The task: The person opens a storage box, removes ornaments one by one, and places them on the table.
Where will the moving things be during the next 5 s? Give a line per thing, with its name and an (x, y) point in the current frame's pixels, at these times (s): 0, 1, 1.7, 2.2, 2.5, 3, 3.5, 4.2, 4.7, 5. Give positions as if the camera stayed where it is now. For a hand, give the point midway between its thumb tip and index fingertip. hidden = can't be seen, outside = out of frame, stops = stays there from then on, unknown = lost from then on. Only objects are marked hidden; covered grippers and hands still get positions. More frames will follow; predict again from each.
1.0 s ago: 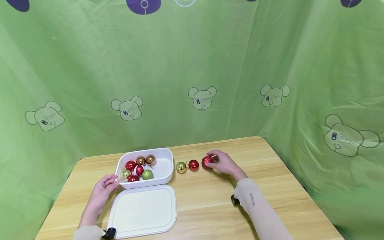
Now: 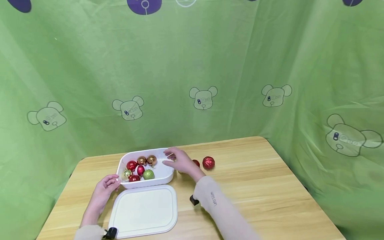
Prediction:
green glitter ornament: (148, 175) (148, 174) (148, 174) (148, 172) (149, 168) (161, 158) (180, 156) (207, 154) (218, 155) (220, 159)
right hand: (173, 156) (156, 172) (156, 173) (156, 170) (158, 166) (171, 157) (190, 154) (217, 152) (228, 153) (229, 156)

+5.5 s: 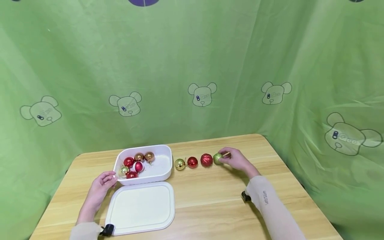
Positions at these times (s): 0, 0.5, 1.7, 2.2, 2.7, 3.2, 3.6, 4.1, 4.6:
right hand: (228, 156) (227, 156) (201, 146) (169, 152) (159, 155) (158, 160) (160, 163) (158, 161) (159, 157)

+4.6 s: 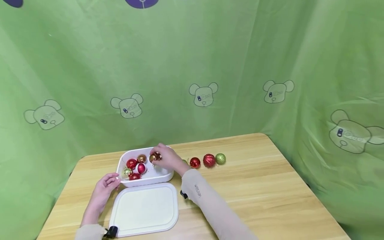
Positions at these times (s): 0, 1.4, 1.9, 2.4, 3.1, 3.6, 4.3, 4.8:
shiny bronze ornament: (155, 157) (186, 150) (206, 150) (225, 151) (232, 154) (231, 156) stops
right hand: (161, 158) (193, 149) (213, 150) (232, 150) (239, 152) (239, 154) stops

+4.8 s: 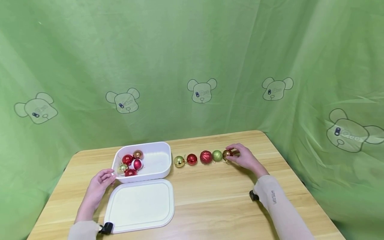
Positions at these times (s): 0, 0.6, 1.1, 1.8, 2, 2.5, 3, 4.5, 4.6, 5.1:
right hand: (235, 153) (237, 151) (228, 146) (206, 144) (194, 145) (168, 152) (154, 160) (146, 163) stops

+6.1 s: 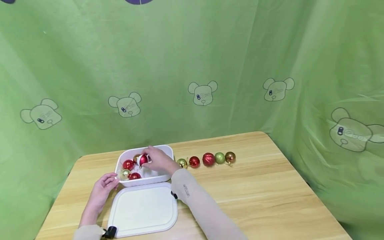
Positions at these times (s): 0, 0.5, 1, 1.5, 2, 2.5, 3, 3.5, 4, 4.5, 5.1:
red and white ornament: (142, 160) (147, 161) (155, 168) (174, 171) (185, 171) (185, 173) (185, 176) (185, 177) stops
right hand: (152, 159) (156, 161) (165, 167) (182, 169) (193, 170) (193, 172) (193, 174) (193, 175) (193, 175) (194, 175) (194, 169)

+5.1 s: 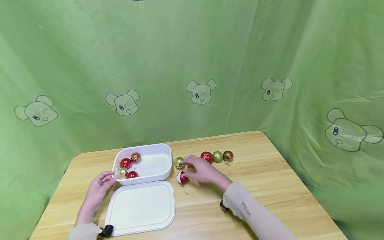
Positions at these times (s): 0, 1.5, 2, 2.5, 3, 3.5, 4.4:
shiny red ornament: (132, 175) (132, 175) (131, 175) (131, 174) (131, 175) (131, 174) (138, 164)
right hand: (192, 168) (144, 168) (141, 173) (141, 174) (140, 174) (139, 174) (146, 163)

